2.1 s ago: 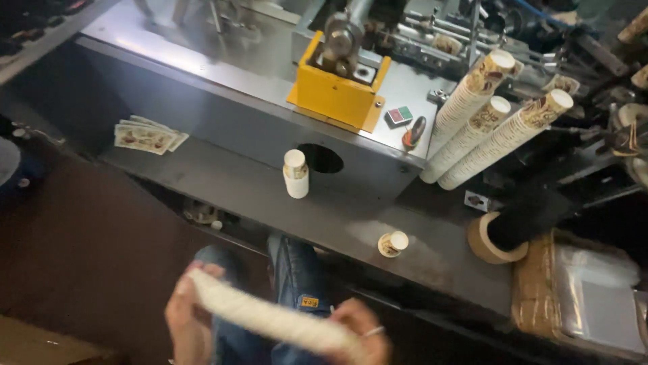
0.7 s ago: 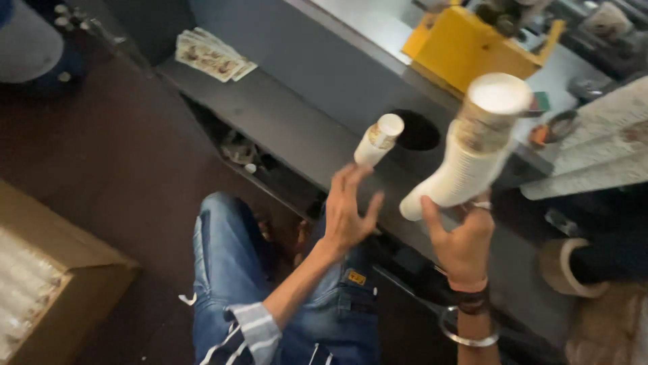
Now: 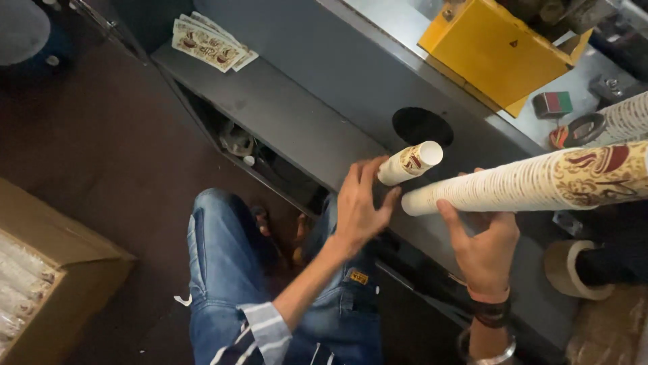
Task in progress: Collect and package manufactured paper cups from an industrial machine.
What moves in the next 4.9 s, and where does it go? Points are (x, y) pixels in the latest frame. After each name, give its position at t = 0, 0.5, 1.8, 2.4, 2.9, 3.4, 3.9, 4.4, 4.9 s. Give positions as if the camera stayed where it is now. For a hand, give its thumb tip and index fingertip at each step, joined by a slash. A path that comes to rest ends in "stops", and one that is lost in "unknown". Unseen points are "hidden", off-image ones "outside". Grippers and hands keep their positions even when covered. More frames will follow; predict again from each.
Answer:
long stack of paper cups: (526, 185) (527, 181) (522, 194) (486, 231) (484, 232) (484, 232) (486, 225) (516, 225) (514, 225)
short stack of paper cups: hidden hidden (453, 208) (471, 205) stops
left hand: (401, 194)/(388, 160) (447, 206)/(426, 184) (421, 240)/(426, 225) (422, 246)/(427, 229) (423, 251)/(431, 233) (417, 248)/(425, 231) stops
right hand: (443, 204)/(478, 173) (448, 197)/(490, 166) (479, 209)/(514, 191) (467, 234)/(493, 228) (542, 247)/(588, 232) outside (482, 230)/(513, 213) (510, 230)/(550, 207) (508, 232)/(548, 208)

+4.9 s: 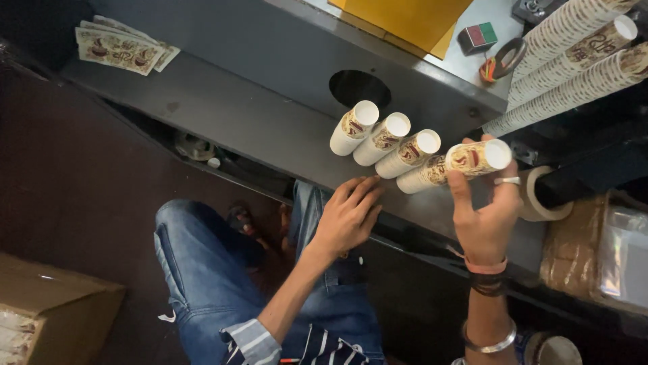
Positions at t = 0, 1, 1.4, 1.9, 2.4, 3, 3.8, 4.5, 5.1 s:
long stack of paper cups: (456, 165) (433, 174) (461, 178) (450, 197) (453, 198) (435, 170) stops
tall stack of paper cups: (567, 96) (567, 96) (567, 96) (567, 96) (567, 96) (567, 96) (567, 96) (570, 151) (516, 182)
small stack of a few paper cups: hidden (479, 145) (479, 145) (479, 145) (479, 145) (479, 145) outside hidden hidden
left hand: (379, 209)/(382, 188) (377, 210)/(381, 191) (376, 212)/(381, 190) (375, 212)/(381, 191) (376, 211)/(382, 191) (378, 213)/(382, 192) (375, 213)/(381, 192) (379, 216)/(382, 194) (456, 211)/(438, 183)
right hand: (450, 174)/(481, 141) (449, 178)/(490, 149) (446, 185)/(470, 164) (423, 206)/(454, 197) (425, 202)/(459, 181) (402, 185)/(419, 180) (625, 104)/outside (511, 164)/(545, 157) (454, 204)/(484, 178)

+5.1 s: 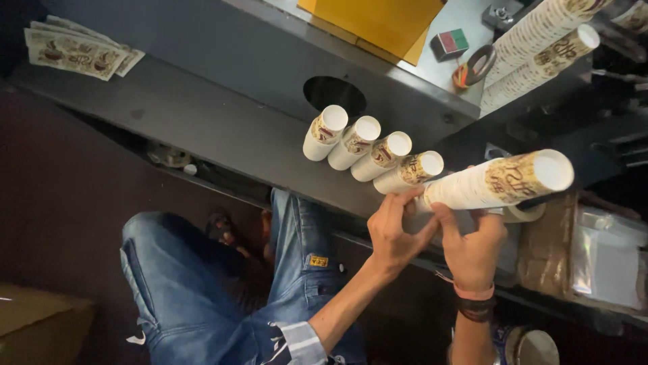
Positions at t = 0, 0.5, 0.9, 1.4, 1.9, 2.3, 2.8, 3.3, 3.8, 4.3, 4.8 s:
tall stack of paper cups: (491, 185) (531, 205) (481, 204) (443, 199) (456, 192) (456, 192) (476, 206) (618, 43) hidden hidden hidden
tall stack of paper cups: (540, 69) (540, 69) (540, 69) (540, 69) (540, 69) (540, 69) (540, 69) (540, 69) (520, 154) (504, 181) (532, 195)
short stack of paper cups: hidden (430, 196) (415, 211) (304, 141) stops
short stack of paper cups: hidden hidden hidden hidden hidden hidden (436, 209) (333, 168) (333, 157) stops
left hand: (437, 213)/(418, 187) (436, 215)/(411, 190) (406, 220)/(388, 199) (392, 214)/(371, 191) (435, 213)/(416, 188) (436, 216)/(417, 188) (421, 223)/(404, 203) (338, 193)/(313, 181) (408, 217)/(398, 194) (439, 209)/(419, 184) (440, 209)/(417, 185)
right hand: (434, 206)/(462, 180) (491, 207)/(545, 183) (441, 214)/(470, 203) (435, 208)/(467, 184) (446, 200)/(480, 178) (446, 201)/(483, 181) (455, 210)/(486, 195) (569, 74)/(620, 57) (481, 175)/(513, 153) (444, 198)/(484, 164) (490, 194)/(556, 172)

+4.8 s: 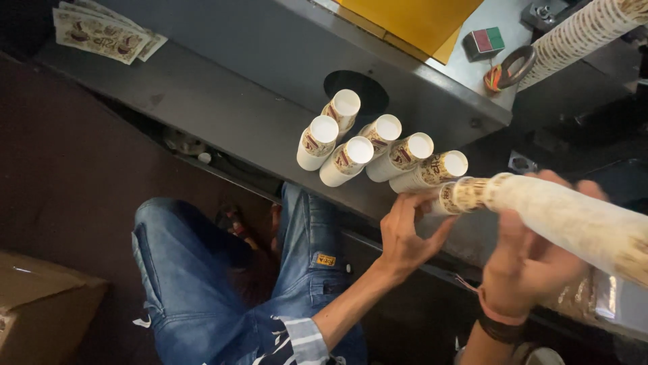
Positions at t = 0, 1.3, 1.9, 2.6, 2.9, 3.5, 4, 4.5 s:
tall stack of paper cups: (557, 215) (416, 200) (401, 183) stops
short stack of paper cups: (451, 198) (372, 167) stops
small stack of a few paper cups: hidden hidden (483, 196) (474, 182) stops
clear plastic sleeves: hidden hidden hidden (620, 247) (623, 246) (621, 245) outside (372, 272)
left hand: (453, 218)/(431, 192) (408, 218)/(381, 196) (379, 248)/(366, 228) (344, 278)/(348, 270) (345, 278)/(349, 271) (345, 279)/(348, 272) (343, 279)/(348, 271) (360, 303)/(353, 266)
right hand: (510, 210)/(584, 190) (399, 209)/(430, 180) (466, 209)/(510, 195) (594, 262)/(626, 258) (586, 268)/(596, 261) (586, 268)/(592, 260) outside (402, 277)/(431, 260)

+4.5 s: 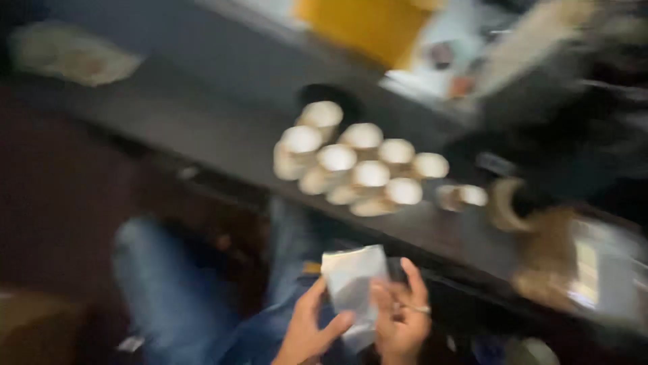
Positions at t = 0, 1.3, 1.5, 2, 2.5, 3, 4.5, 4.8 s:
clear plastic sleeves: (356, 284) (251, 276) (236, 286) (229, 285) (298, 284) (232, 287) (245, 297) (247, 295)
left hand: (345, 314)/(338, 279) (224, 292)/(239, 273) (223, 283)/(234, 278) (224, 284)/(233, 280) (263, 324)/(268, 295) (263, 284)/(262, 272) (262, 295)/(262, 299) (262, 294)/(266, 296)
right hand: (386, 287)/(413, 269) (286, 302)/(286, 293) (273, 318)/(272, 313) (261, 325)/(268, 272) (344, 250)/(339, 245) (314, 299)/(312, 291) (286, 284)/(284, 276) (292, 277)/(279, 288)

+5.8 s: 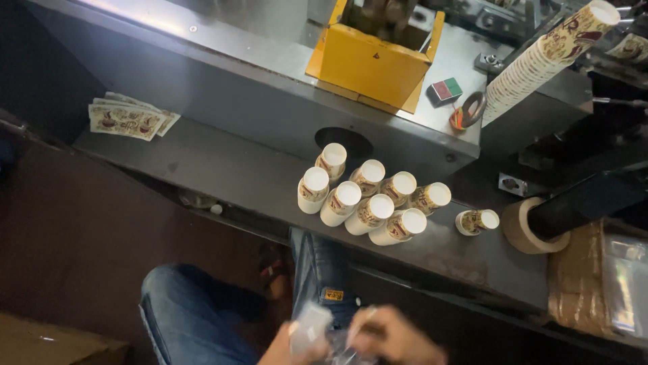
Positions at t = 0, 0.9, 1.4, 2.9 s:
clear plastic sleeves: (316, 333) (322, 287) (294, 305) (282, 325)
left hand: (327, 346)/(324, 347) (333, 302)/(336, 303) unknown

